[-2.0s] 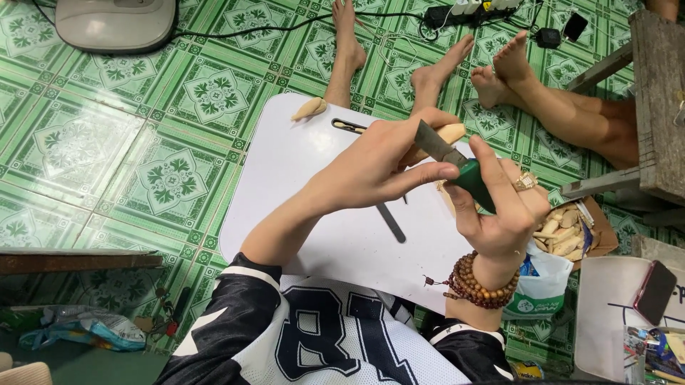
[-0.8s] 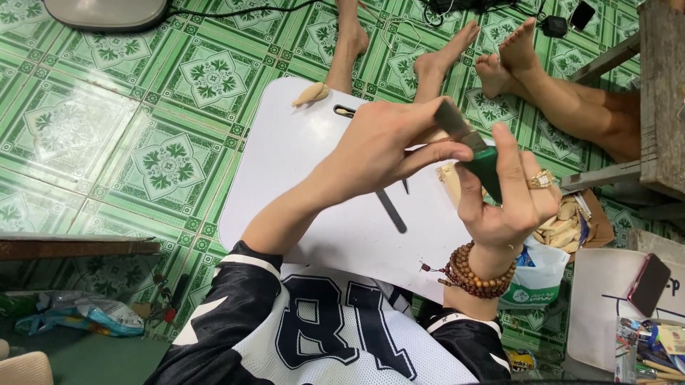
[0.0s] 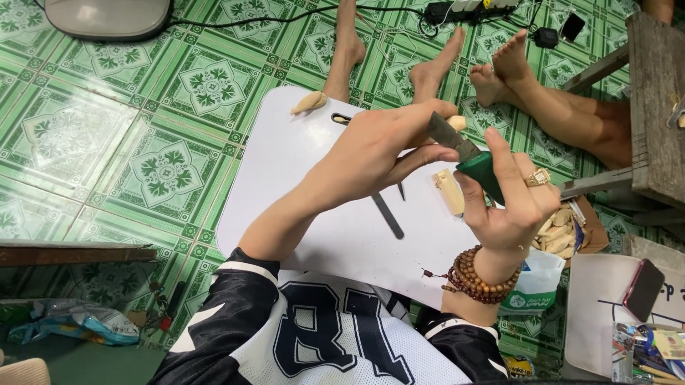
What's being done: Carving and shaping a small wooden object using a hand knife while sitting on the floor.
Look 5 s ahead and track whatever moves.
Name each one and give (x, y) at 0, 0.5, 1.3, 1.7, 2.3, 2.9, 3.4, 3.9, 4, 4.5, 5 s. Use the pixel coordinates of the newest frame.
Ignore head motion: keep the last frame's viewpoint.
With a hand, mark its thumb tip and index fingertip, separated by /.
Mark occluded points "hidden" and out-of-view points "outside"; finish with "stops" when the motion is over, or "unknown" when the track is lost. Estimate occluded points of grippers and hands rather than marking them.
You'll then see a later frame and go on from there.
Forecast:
green-handled utility knife: (475, 163) (491, 159) (494, 155) (501, 149) (464, 161) (471, 159) (468, 162) (508, 144) (522, 152) (472, 162) (465, 163)
tapered pale wooden piece: (449, 126) (439, 116) (441, 114) (432, 106) (453, 111) (459, 120) (460, 120) (427, 130) (435, 127) (437, 123) (448, 132)
left hand: (451, 159)/(455, 116) (455, 158)/(453, 98) (457, 141)/(463, 100) (444, 129)/(453, 88) (435, 131)/(467, 92) (452, 151)/(471, 105) (456, 157)/(475, 96) (451, 151)/(447, 122) (450, 148)/(452, 120) (430, 136)/(465, 96) (450, 167)/(465, 122)
right hand: (457, 164)/(486, 130) (471, 161)/(505, 124) (472, 159)/(508, 122) (478, 155)/(509, 119) (440, 170)/(472, 129) (448, 159)/(486, 125) (452, 167)/(485, 127) (482, 149)/(522, 120) (498, 151)/(538, 121) (450, 166)/(483, 129) (444, 166)/(476, 129)

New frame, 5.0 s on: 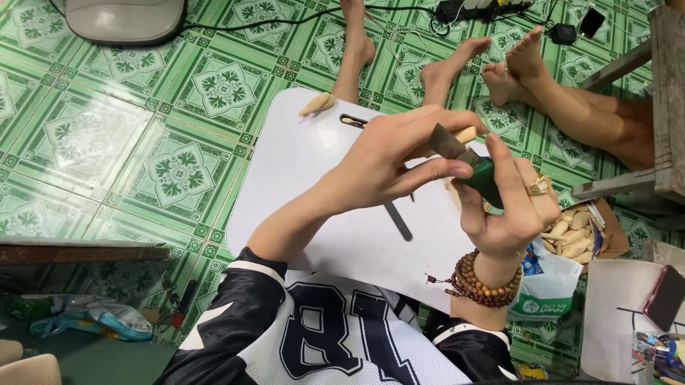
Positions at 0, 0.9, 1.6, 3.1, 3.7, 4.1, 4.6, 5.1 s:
green-handled utility knife: (478, 168) (453, 256) (413, 358) (468, 169) (521, 143) (477, 159) (496, 151) (476, 155)
tapered pale wooden piece: (460, 137) (437, 112) (430, 122) (453, 119) (453, 133) (456, 109) (446, 127) (462, 117)
left hand: (462, 173)/(477, 128) (427, 120)/(473, 90) (416, 115)/(476, 100) (435, 164)/(466, 101) (466, 158)/(476, 117) (460, 154)/(476, 90) (463, 147)/(462, 122) (466, 158)/(481, 102)
right hand: (456, 171)/(490, 134) (447, 262)/(487, 264) (442, 349)/(444, 324) (445, 170)/(479, 147) (490, 142)/(528, 122) (450, 166)/(483, 135) (470, 148)/(506, 126) (452, 159)/(482, 132)

